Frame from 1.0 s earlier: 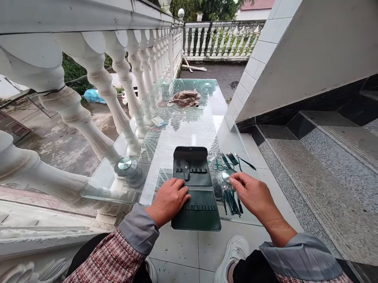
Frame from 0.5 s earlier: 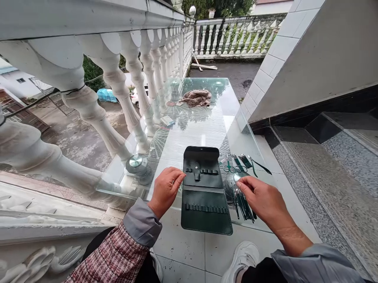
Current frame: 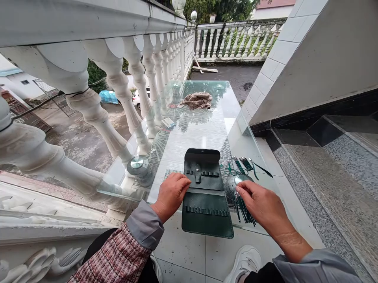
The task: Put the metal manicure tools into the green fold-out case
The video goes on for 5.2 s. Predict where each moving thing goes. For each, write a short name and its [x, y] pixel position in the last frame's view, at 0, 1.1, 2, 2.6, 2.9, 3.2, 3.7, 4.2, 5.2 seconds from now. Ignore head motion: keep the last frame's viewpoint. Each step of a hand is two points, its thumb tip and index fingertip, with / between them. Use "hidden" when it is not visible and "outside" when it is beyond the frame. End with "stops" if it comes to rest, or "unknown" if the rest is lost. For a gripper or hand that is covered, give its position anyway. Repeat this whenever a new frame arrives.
flat dark green manicure tool: hidden hidden hidden [230, 193] [211, 192] [194, 193] [191, 197] [188, 198] [188, 206]
left hand: [189, 184]/[191, 185] [187, 188]/[188, 191] [189, 198]/[187, 195] [187, 197]/[187, 194] [186, 204]/[185, 200] [187, 218]/[186, 202] [187, 220]/[185, 204] [187, 220]/[185, 203] [185, 221]/[184, 198]
right hand: [239, 188]/[239, 192] [227, 184]/[232, 192] [232, 186]/[231, 193] [228, 179]/[226, 179] [210, 181]/[208, 179] [197, 180]/[195, 179] [194, 183]/[191, 183] [189, 181]/[188, 187] [189, 192]/[185, 194]

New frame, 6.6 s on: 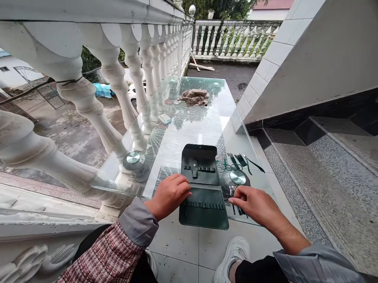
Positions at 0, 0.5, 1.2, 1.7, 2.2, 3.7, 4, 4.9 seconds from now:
thin green metal-tipped manicure tool: hidden hidden hidden hidden hidden [234, 188] [201, 194] [191, 198]
right hand: [231, 198]/[240, 203] [238, 198]/[239, 203] [240, 196]/[240, 203] [216, 194]/[214, 190] [217, 185]/[216, 175] [233, 176]/[238, 171] [202, 182]/[204, 176] [193, 186]/[189, 186]

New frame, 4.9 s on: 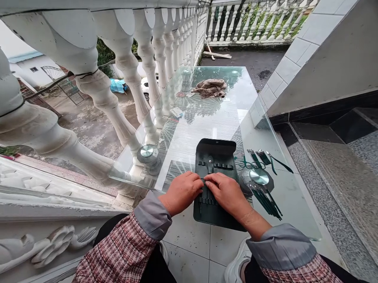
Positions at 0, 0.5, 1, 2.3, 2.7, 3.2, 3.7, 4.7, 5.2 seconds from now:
slim green silver-tipped manicure tool: hidden hidden hidden [259, 195] [247, 190] [210, 186] [206, 187] stops
right hand: [209, 182]/[204, 182] [212, 184]/[204, 183] [272, 175]/[269, 172] [261, 191]/[266, 200] [241, 185]/[239, 177] [210, 182]/[212, 184] [208, 182]/[208, 187] [209, 186]/[210, 192] [209, 179]/[208, 183]

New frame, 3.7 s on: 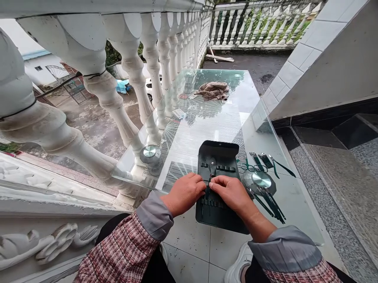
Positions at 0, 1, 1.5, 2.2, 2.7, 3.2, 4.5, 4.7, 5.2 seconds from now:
slim green silver-tipped manicure tool: [209, 189] [208, 189] [208, 189] [207, 192] [206, 198] [206, 198] stops
left hand: [204, 192]/[201, 192] [204, 191]/[201, 192] [203, 192]/[201, 192] [203, 191]/[202, 192] [203, 193]/[202, 192] [205, 193]/[202, 191] [205, 182]/[205, 185] stops
right hand: [211, 184]/[211, 188] [211, 187]/[212, 194] [212, 180]/[211, 184] [208, 177]/[207, 180] [209, 182]/[207, 187] [208, 184]/[208, 189] [273, 174]/[271, 176] [263, 181]/[262, 184] [264, 196]/[267, 201]

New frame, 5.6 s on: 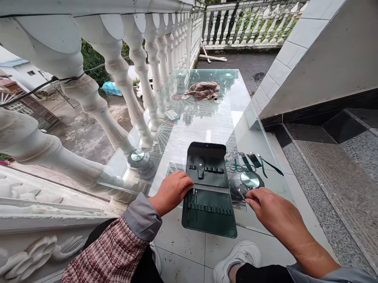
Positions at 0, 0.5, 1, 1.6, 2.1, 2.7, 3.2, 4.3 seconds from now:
green manicure tool with flat steel tip: [248, 197] [242, 194] [234, 191] [201, 194] [200, 195] [199, 196] [197, 202] [200, 204]
left hand: [192, 185]/[191, 188] [192, 187]/[191, 189] [193, 188]/[190, 191] [191, 191]/[190, 192] [192, 192]/[190, 192] [192, 194]/[191, 192] [191, 194]/[191, 192] [198, 188]/[198, 191]
right hand: [250, 198]/[250, 204] [250, 199]/[251, 207] [234, 188]/[236, 188] [201, 186]/[201, 176] [200, 185]/[199, 178] [199, 184]/[198, 182] [199, 191]/[198, 195] [264, 199]/[263, 202]

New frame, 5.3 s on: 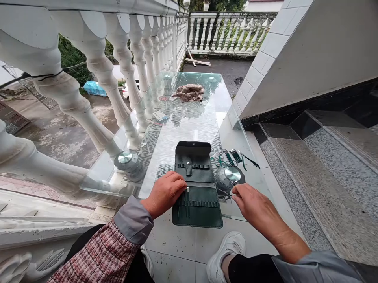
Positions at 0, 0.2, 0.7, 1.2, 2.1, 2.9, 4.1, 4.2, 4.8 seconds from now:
thin dark manicure pick: hidden hidden [226, 200] [228, 211] [198, 192] [192, 195] [191, 199] stops
left hand: [187, 186]/[186, 189] [187, 186]/[187, 189] [186, 185]/[186, 189] [187, 186]/[186, 188] [188, 189]/[186, 191] [188, 197]/[185, 193] [188, 196]/[185, 193] [188, 196]/[185, 193] [184, 187]/[184, 189]
right hand: [235, 195]/[235, 198] [238, 196]/[236, 202] [231, 205]/[229, 200] [235, 217]/[230, 214] [198, 185]/[197, 183] [193, 188]/[195, 196] [196, 185]/[190, 189] [196, 185]/[190, 189] [204, 177]/[199, 179]

